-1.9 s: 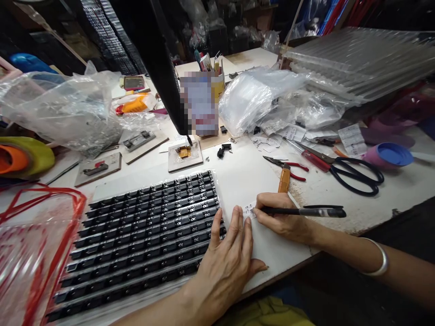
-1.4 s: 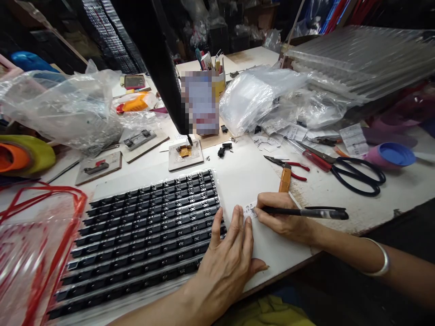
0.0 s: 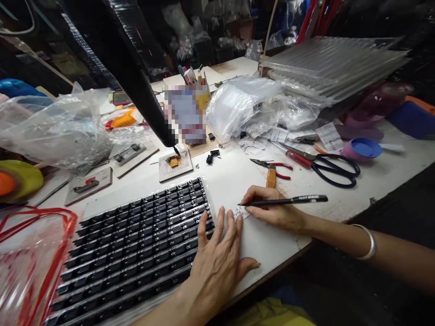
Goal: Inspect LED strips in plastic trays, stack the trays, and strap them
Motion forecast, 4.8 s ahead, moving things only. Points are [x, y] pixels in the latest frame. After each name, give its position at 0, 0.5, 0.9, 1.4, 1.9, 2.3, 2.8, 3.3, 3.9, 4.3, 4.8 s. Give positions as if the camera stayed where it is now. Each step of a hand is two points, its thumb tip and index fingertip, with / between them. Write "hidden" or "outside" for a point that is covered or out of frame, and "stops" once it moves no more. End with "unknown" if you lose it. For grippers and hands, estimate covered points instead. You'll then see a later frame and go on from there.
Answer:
black pen: [284, 201] [283, 209] [285, 210] [286, 207] [286, 209] [290, 204] [288, 206] [290, 203] [289, 211] stops
right hand: [249, 209]/[247, 207] [249, 211]/[261, 217] [249, 211]/[261, 216] [248, 208]/[258, 216] [250, 209]/[261, 216] [251, 207]/[259, 215] [250, 206]/[258, 214] [252, 206]/[261, 214] [253, 213]/[265, 220] [253, 212]/[267, 219] [254, 212]/[267, 217]

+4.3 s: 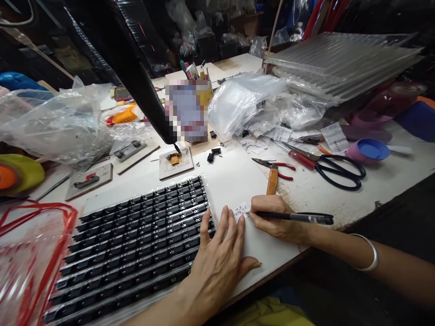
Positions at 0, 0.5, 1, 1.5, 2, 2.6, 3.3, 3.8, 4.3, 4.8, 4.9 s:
black pen: [291, 216] [291, 214] [296, 203] [293, 209] [293, 208] [305, 201] [277, 222] [277, 224] [279, 223] stops
left hand: [259, 258]/[245, 219] [258, 258]/[244, 219] [259, 258]/[244, 219] [259, 258]/[245, 219] [258, 258]/[244, 219] [263, 282]/[254, 226] [269, 316]/[254, 229] [268, 315]/[252, 230] [267, 317]/[254, 229] [267, 313]/[255, 229] [267, 313]/[254, 229]
right hand: [253, 212]/[268, 220] [254, 213]/[268, 218] [257, 210]/[268, 217] [256, 210]/[268, 216] [257, 210]/[270, 215] [258, 200]/[262, 203] [241, 224]/[254, 230] [242, 223]/[254, 232] stops

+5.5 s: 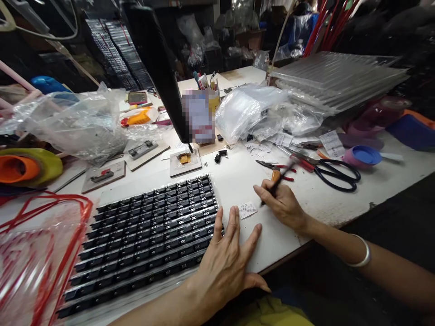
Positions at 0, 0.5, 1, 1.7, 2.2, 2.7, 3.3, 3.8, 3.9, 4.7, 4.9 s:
black pen: [277, 183] [262, 169] stops
small white paper label: [247, 210] [247, 210] [245, 202] [269, 189] [272, 191] [283, 188] [287, 192] [293, 195] [293, 195] hidden hidden
large black-handled scissors: [319, 167] [319, 167] [317, 165] [364, 267] [330, 258] [329, 251] [330, 252] [330, 250] [328, 251] [316, 181] [287, 166]
left hand: [271, 295]/[260, 223] [256, 238]/[254, 209] [245, 217]/[245, 216] [279, 181]/[272, 183] [281, 184]/[276, 183] [298, 182]/[292, 194] [315, 200]/[302, 206] [321, 204]/[304, 212] [320, 204]/[301, 212] [233, 143]/[226, 154] [221, 159]/[210, 177]
right hand: [255, 188]/[268, 199] [273, 170]/[277, 175] [336, 175]/[324, 156] [423, 287]/[332, 253] [354, 254]/[309, 256] [353, 250]/[309, 250] [355, 252]/[307, 252] [355, 248]/[307, 251] [350, 248]/[306, 252] [316, 189]/[306, 175] [301, 168]/[292, 159]

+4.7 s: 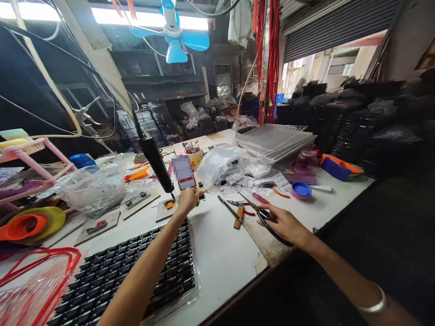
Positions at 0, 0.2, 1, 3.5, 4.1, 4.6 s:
small white paper label: hidden hidden [179, 287] [188, 274] [188, 268] [190, 264]
large black-handled scissors: [262, 215] [248, 205] [248, 198] stops
clear ribbed plastic tray lid: [27, 306] [27, 306] [27, 306] [112, 309] [125, 301] [134, 295]
left hand: [206, 191]/[200, 199] [191, 204]/[183, 218] outside/[102, 316] outside unknown
right hand: [258, 221]/[256, 211] [255, 205]/[250, 199] [185, 288]/[191, 294] [204, 290]/[192, 281] [197, 301]/[190, 275] [208, 257]/[211, 237]

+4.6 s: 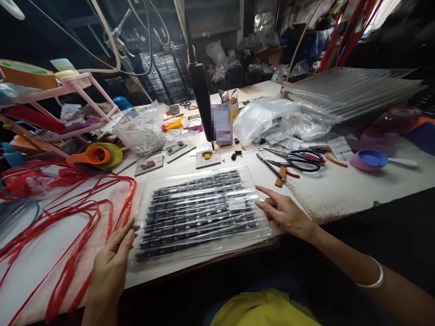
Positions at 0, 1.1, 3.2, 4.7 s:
small white paper label: [237, 203] [234, 203] outside hidden
plastic tray of black LED strips: [197, 214] [201, 213] outside hidden
clear ribbed plastic tray lid: [200, 213] [200, 210] outside hidden
left hand: [138, 230]/[137, 221] [155, 221]/[153, 209] [426, 296]/[384, 289] [359, 293]/[353, 271]
right hand: [258, 200]/[254, 185] [249, 192]/[237, 182] outside unknown

